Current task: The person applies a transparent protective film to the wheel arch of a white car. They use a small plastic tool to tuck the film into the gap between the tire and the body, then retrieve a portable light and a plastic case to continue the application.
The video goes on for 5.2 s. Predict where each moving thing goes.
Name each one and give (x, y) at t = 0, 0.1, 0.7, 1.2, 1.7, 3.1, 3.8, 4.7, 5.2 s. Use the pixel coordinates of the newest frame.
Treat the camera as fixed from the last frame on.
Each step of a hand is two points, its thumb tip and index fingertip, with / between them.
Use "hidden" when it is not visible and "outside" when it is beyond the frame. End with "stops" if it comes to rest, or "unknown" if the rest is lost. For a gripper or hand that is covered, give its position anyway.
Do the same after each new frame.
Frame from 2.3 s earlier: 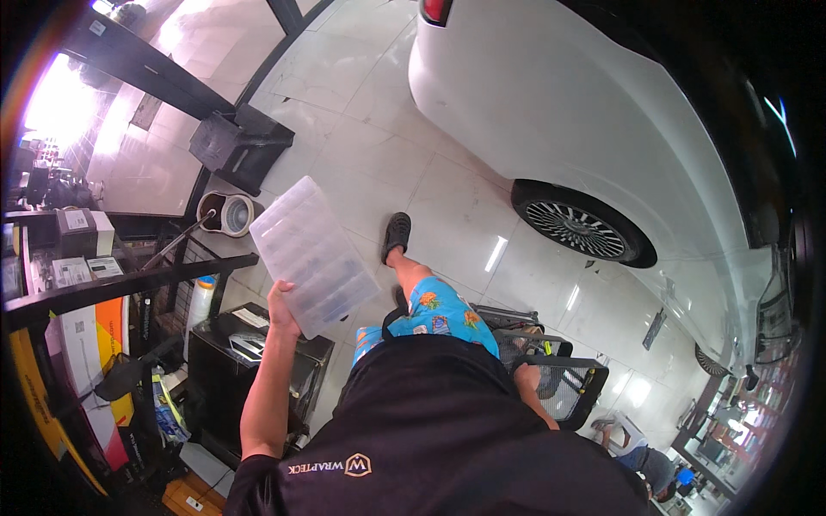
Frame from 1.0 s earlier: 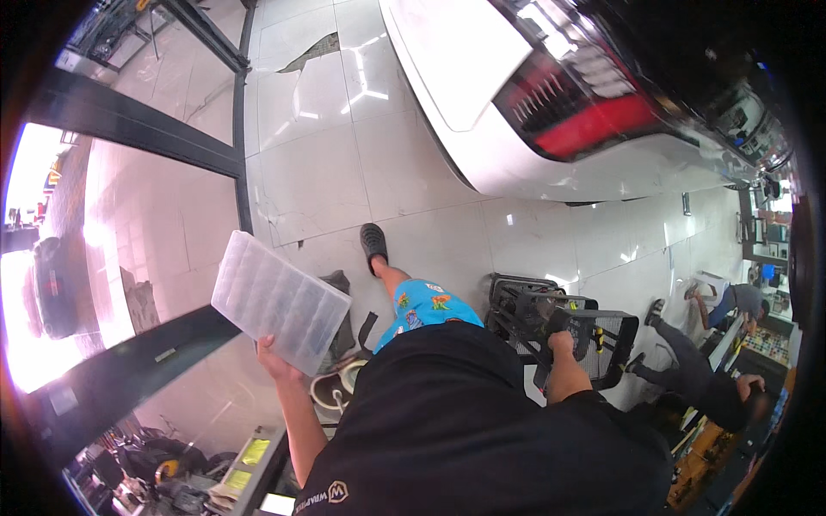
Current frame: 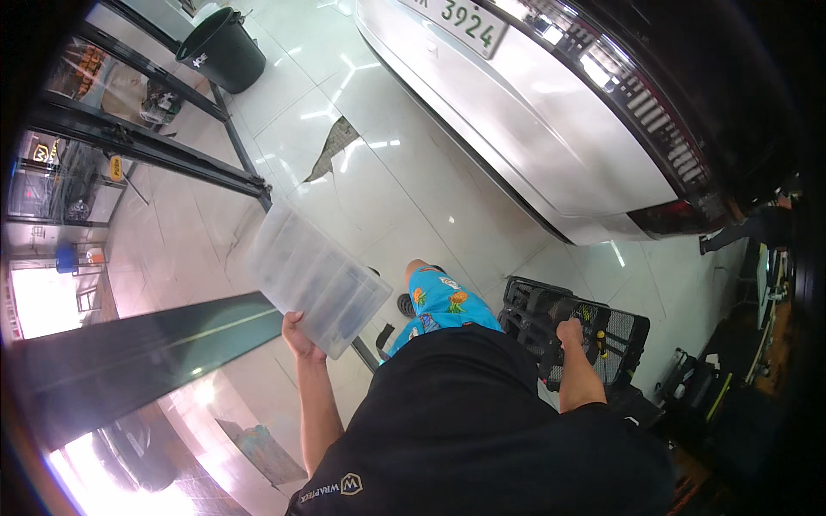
clear plastic compartment case: (319, 277) (302, 253) (235, 165) (219, 92) (222, 47) outside outside outside outside
black tiered tool cart: (570, 335) (559, 332) (485, 286) (412, 240) (354, 199) (315, 112) (298, 84) (321, 25) outside
black portable work light: hidden hidden hidden (230, 115) (241, 64) outside outside outside outside
left hand: (298, 314)/(310, 288) (285, 288)/(299, 265) (215, 184)/(230, 178) (200, 101)/(215, 97) (206, 53)/(221, 51) outside outside outside outside
right hand: (567, 324)/(568, 325) (553, 318)/(555, 320) (488, 270)/(493, 273) (413, 221)/(425, 233) (333, 200)/(339, 213) (332, 105)/(331, 114) (313, 77)/(308, 85) (327, 22)/(319, 29) outside

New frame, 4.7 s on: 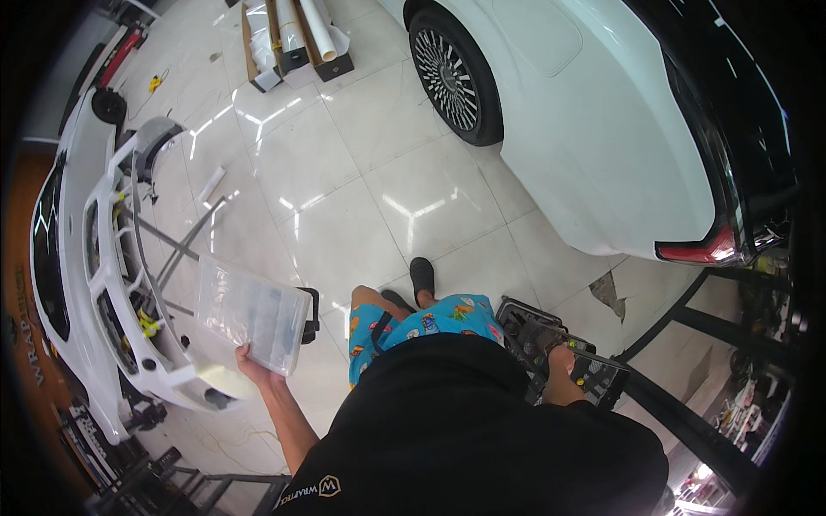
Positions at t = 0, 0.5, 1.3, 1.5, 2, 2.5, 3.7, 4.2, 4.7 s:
clear plastic compartment case: (252, 315) (253, 149) (340, 65) (353, 70) (370, 86) (368, 102) (428, 165) (408, 139) (428, 149)
black tiered tool cart: (558, 352) (519, 342) (495, 312) (490, 299) (487, 282) (480, 285) (483, 281) (478, 261) (474, 242)
black portable work light: (308, 313) (293, 174) hidden hidden hidden hidden (450, 145) (433, 146) (432, 137)
left hand: (246, 345)/(252, 321) (227, 172)/(243, 160) (307, 62)/(327, 70) (320, 63)/(338, 72) (343, 80)/(357, 91) (343, 92)/(353, 104) (428, 142)/(433, 159) (416, 136)/(412, 143) (432, 144)/(433, 148)
right hand: (564, 346)/(562, 354) (520, 314)/(520, 326) (506, 255)/(501, 266) (503, 240)/(502, 252) (498, 230)/(494, 242) (500, 230)/(499, 243) (490, 234)/(501, 244) unknown

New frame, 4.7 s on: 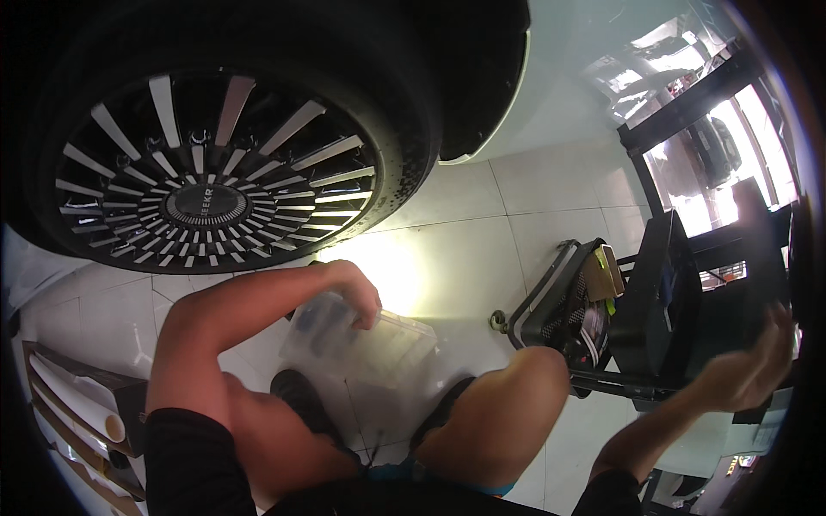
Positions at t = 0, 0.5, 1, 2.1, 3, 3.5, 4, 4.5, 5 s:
clear plastic compartment case: (359, 342) (329, 384) (330, 385) (365, 347) (446, 285) (444, 298) (442, 303) stops
black portable work light: (335, 327) (306, 320) (306, 316) (339, 290) (335, 309) stops
left hand: (352, 330)/(356, 328) (294, 383)/(316, 367) (295, 380)/(314, 364) (328, 345)/(342, 334) (442, 293)/(436, 292) (448, 319)/(433, 329) (441, 334)/(427, 336) (442, 323)/(426, 330) (425, 281)/(417, 283)
right hand: (760, 321)/(767, 295) (367, 319)/(368, 299) (337, 319)/(348, 326) (377, 310)/(381, 312) (499, 279)/(507, 276) (466, 314)/(471, 303) (474, 325)/(480, 313) (473, 333)/(478, 320) (478, 340)/(483, 326)

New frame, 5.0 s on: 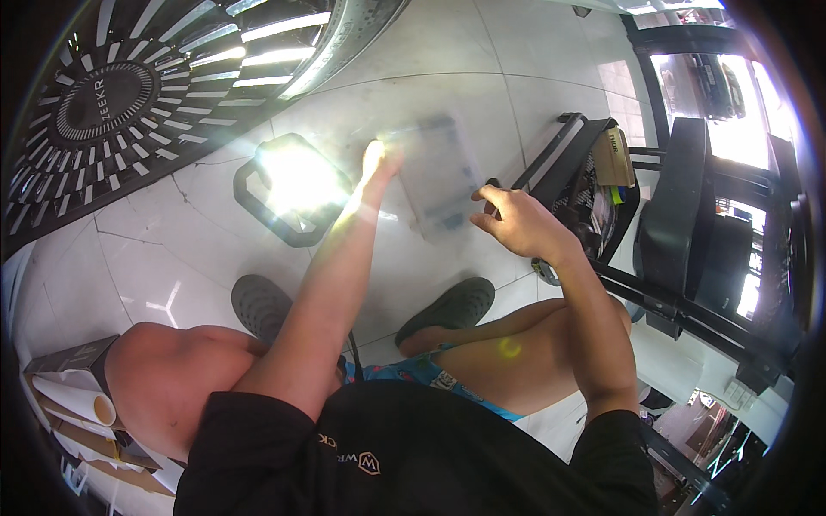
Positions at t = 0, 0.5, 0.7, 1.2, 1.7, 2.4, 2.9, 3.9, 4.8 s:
clear plastic compartment case: (434, 174) (439, 185) (443, 184) (444, 190) (454, 184) stops
small silver hex key: hidden hidden hidden hidden hidden hidden hidden (505, 139) (540, 144)
left hand: (405, 144)/(395, 147) (406, 147)/(396, 155) (411, 144)/(401, 149) (481, 114)/(481, 128) (443, 157)/(437, 155) (428, 171)/(431, 168) (427, 180)/(430, 179) (510, 140)/(510, 154) (483, 49)/(464, 102)
right hand: (479, 218)/(484, 199) (475, 214)/(478, 195) (475, 215)/(480, 199) (499, 187)/(516, 156) (528, 153)/(533, 148) (515, 152)/(515, 150) (513, 152)/(513, 151) (537, 129)/(529, 142) (541, 123)/(531, 139)

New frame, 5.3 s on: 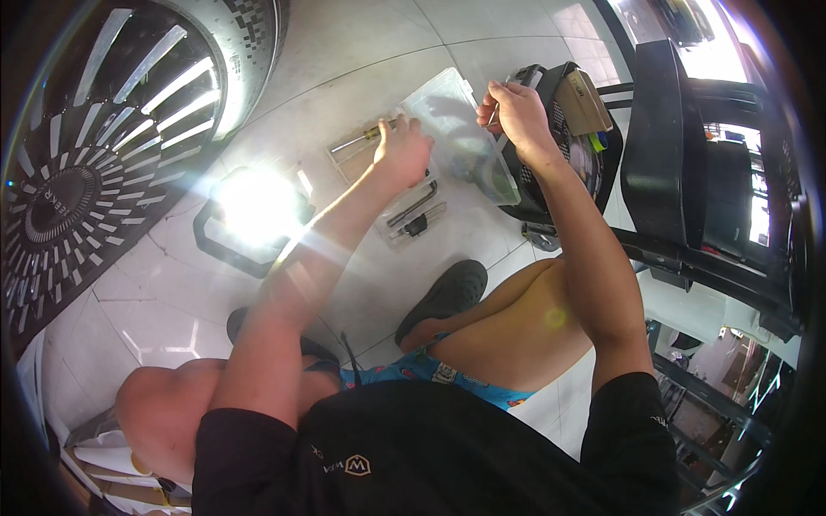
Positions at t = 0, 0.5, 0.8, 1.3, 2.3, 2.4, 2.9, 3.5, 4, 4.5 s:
small silver hex key: (494, 111) (511, 84) (509, 88) (503, 88) (476, 47) (480, 35) outside outside outside hidden
small dark screw: hidden hidden hidden hidden (409, 26) (431, 22) outside outside outside hidden
left hand: (412, 168)/(420, 148) (424, 176)/(421, 174) (423, 176)/(424, 173) (420, 175)/(418, 172) (408, 26)/(420, 39) (416, 14)/(430, 28) outside outside outside unknown
right hand: (490, 81)/(484, 101) (496, 83)/(495, 108) (493, 86)/(496, 107) (495, 88)/(496, 109) (455, 48)/(447, 55) (446, 43)/(442, 38) outside outside unknown

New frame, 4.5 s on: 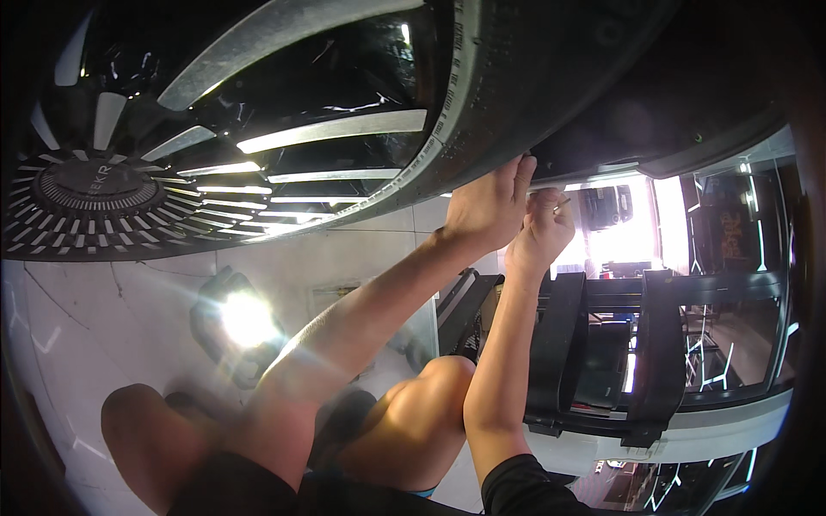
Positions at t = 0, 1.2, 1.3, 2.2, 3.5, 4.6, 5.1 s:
left hand: (528, 158)/(523, 161) (542, 163)/(529, 162) (542, 158)/(526, 158) (548, 161)/(529, 154) (540, 152)/(526, 153) (543, 152)/(524, 156) (552, 152)/(532, 152)
right hand: (555, 183)/(537, 199) (550, 184)/(526, 195) (550, 184)/(526, 196) (551, 181)/(523, 197) stops

